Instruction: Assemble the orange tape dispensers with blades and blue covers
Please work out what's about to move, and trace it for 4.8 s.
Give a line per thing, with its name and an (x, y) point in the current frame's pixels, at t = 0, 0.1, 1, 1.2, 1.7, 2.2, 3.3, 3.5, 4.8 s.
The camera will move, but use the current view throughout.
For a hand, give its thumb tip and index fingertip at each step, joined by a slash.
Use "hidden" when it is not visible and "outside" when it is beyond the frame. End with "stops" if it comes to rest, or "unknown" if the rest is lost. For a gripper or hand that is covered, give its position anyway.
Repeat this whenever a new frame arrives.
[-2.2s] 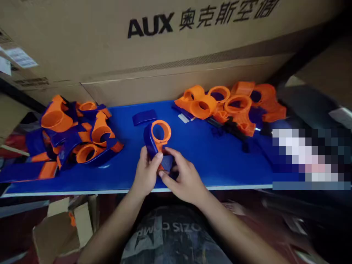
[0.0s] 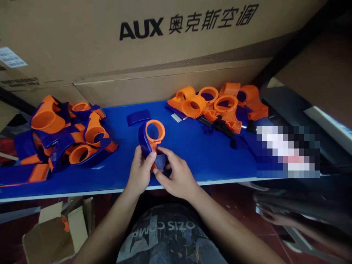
orange tape dispenser body: (154, 145) (154, 145) (154, 145) (156, 144) (154, 144) (152, 143) (159, 132) (159, 134) (154, 141)
curved blue cover: (142, 140) (142, 140) (141, 141) (143, 140) (138, 141) (133, 142) (147, 136) (146, 136) (140, 137)
small metal blade: hidden hidden (174, 141) (174, 141) (170, 138) (167, 139) hidden hidden (161, 142)
small blue plastic guard: (161, 161) (160, 161) (161, 159) (162, 160) (161, 160) (160, 158) (167, 147) (164, 149) (164, 156)
right hand: (157, 168)/(156, 148) (157, 168)/(156, 148) (169, 166)/(166, 149) (179, 149)/(179, 140) (173, 140)/(173, 141) (172, 141)/(172, 140) (162, 147)/(161, 141) (165, 149)/(160, 146) (161, 153)/(161, 151)

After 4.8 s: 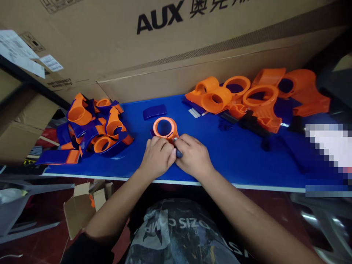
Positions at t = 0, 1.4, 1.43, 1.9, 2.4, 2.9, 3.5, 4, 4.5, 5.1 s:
orange tape dispenser body: (168, 137) (176, 134) (176, 135) (177, 134) (183, 132) (181, 133) (181, 132) (179, 135) (177, 137) (177, 138)
small metal blade: (175, 139) (183, 138) (183, 138) (180, 140) (191, 135) (188, 136) (185, 136) (169, 140) (167, 154) (169, 154)
black plastic blade clip: hidden hidden hidden hidden (184, 150) (177, 150) (172, 147) (167, 144) stops
small blue plastic guard: (178, 153) (175, 151) (174, 151) (172, 158) (161, 155) hidden hidden hidden hidden hidden
left hand: (175, 151)/(171, 153) (179, 158)/(179, 144) (179, 158)/(179, 144) (176, 159)/(171, 157) (172, 163)/(165, 143) (174, 153)/(173, 146) (176, 141)/(177, 130) (163, 142)/(162, 144) (166, 157)/(168, 155) (164, 158)/(167, 155)
right hand: (175, 149)/(175, 148) (182, 153)/(178, 147) (181, 153)/(178, 148) (177, 154)/(178, 152) (179, 149)/(182, 145) (178, 152)/(179, 147) (178, 151)/(181, 144) (178, 153)/(182, 142) (179, 155)/(178, 141) (179, 156)/(176, 146)

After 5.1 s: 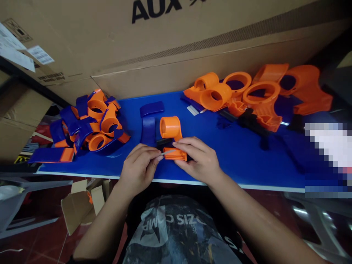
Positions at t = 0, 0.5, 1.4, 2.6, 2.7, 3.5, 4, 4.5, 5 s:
orange tape dispenser body: (174, 136) (175, 136) (176, 134) (174, 124) stops
small metal blade: (164, 153) (166, 154) (162, 139) (176, 141) (178, 142) (180, 143) (179, 142) stops
left hand: (160, 157)/(163, 154) (165, 159)/(167, 159) (165, 147)/(159, 144) (173, 146)/(176, 147) (174, 147)/(178, 148) (177, 150)/(182, 144) (169, 143)/(180, 138) (176, 144)/(183, 139) (172, 145)/(168, 128)
right hand: (175, 155)/(173, 144) (174, 156)/(172, 144) (175, 153)/(172, 142) (177, 143)/(173, 132) (177, 144)/(173, 132) (176, 145)/(172, 132) (177, 141)/(175, 119) (178, 142)/(172, 129) (179, 140)/(174, 127)

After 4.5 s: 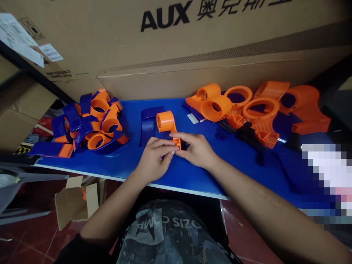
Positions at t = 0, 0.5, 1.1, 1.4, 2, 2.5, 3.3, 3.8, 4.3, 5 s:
black plastic blade clip: (162, 149) (162, 149) (162, 148) (153, 147) (175, 141) (181, 147) (181, 144) (182, 146) (184, 144) (181, 145)
left hand: (172, 150)/(180, 147) (169, 151)/(166, 134) (162, 151)/(163, 144) (151, 150)/(153, 142) (167, 145)/(172, 138) (177, 154)/(184, 143) (175, 150)/(180, 136) (175, 150)/(181, 139) (175, 152)/(182, 143) (181, 151)/(188, 140)
right hand: (175, 148)/(170, 135) (176, 146)/(172, 133) (180, 144)/(175, 131) (180, 143)/(175, 130) (179, 144)/(174, 131) (177, 145)/(172, 135) (178, 144)/(172, 133) (177, 145)/(172, 132) (178, 144)/(172, 132) (182, 143)/(175, 131)

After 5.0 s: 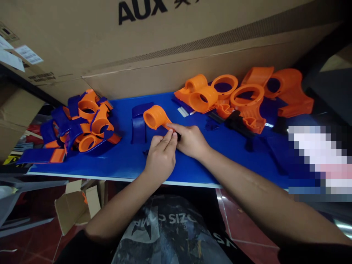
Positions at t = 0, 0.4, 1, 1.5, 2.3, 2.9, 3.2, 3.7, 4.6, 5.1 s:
black plastic blade clip: (170, 138) (169, 138) (164, 136) (163, 135) (171, 130) (172, 130) (171, 129) (171, 130) (174, 128) (175, 127)
small blue plastic guard: (146, 153) (146, 153) (146, 153) (146, 153) (146, 153) (146, 153) (146, 153) (149, 147) (154, 136) (162, 130)
left hand: (172, 145)/(178, 133) (165, 144)/(164, 134) (162, 141)/(163, 132) (162, 139)/(163, 133) (169, 135)/(168, 129) (171, 135)/(171, 127) (172, 134)/(172, 127) (133, 142)/(128, 131) (161, 135)/(162, 131) (158, 129)/(160, 125)
right hand: (174, 137)/(165, 125) (171, 142)/(165, 134) (167, 139)/(161, 132) (167, 139)/(160, 131) (171, 128)/(170, 114) (173, 126)/(171, 113) (173, 125)/(172, 112) (172, 124)/(172, 111) (176, 120)/(174, 122) (178, 118)/(177, 122)

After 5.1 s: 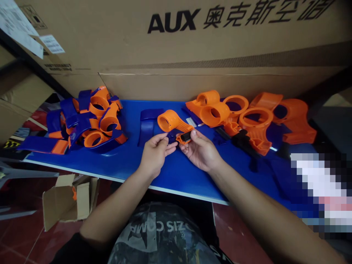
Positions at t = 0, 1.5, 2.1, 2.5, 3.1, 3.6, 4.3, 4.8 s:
orange tape dispenser body: (177, 125) (172, 123) (167, 126) (165, 126) (164, 126) (163, 127) (161, 130) (161, 131)
black plastic blade clip: (186, 136) (176, 135) (176, 137) (176, 136) (176, 136) (175, 137) stops
left hand: (168, 136)/(169, 132) (171, 138)/(171, 135) (173, 140)/(173, 142) (172, 139)/(166, 138) (170, 140)/(169, 131) (171, 141)/(173, 132) (171, 143)/(173, 138) (170, 142)/(174, 137)
right hand: (191, 129)/(188, 132) (182, 126)/(177, 129) (181, 127)/(178, 133) (179, 128)/(178, 133) (180, 127)/(178, 132) (178, 130)/(176, 134) (178, 129)/(174, 134) (179, 129)/(173, 136)

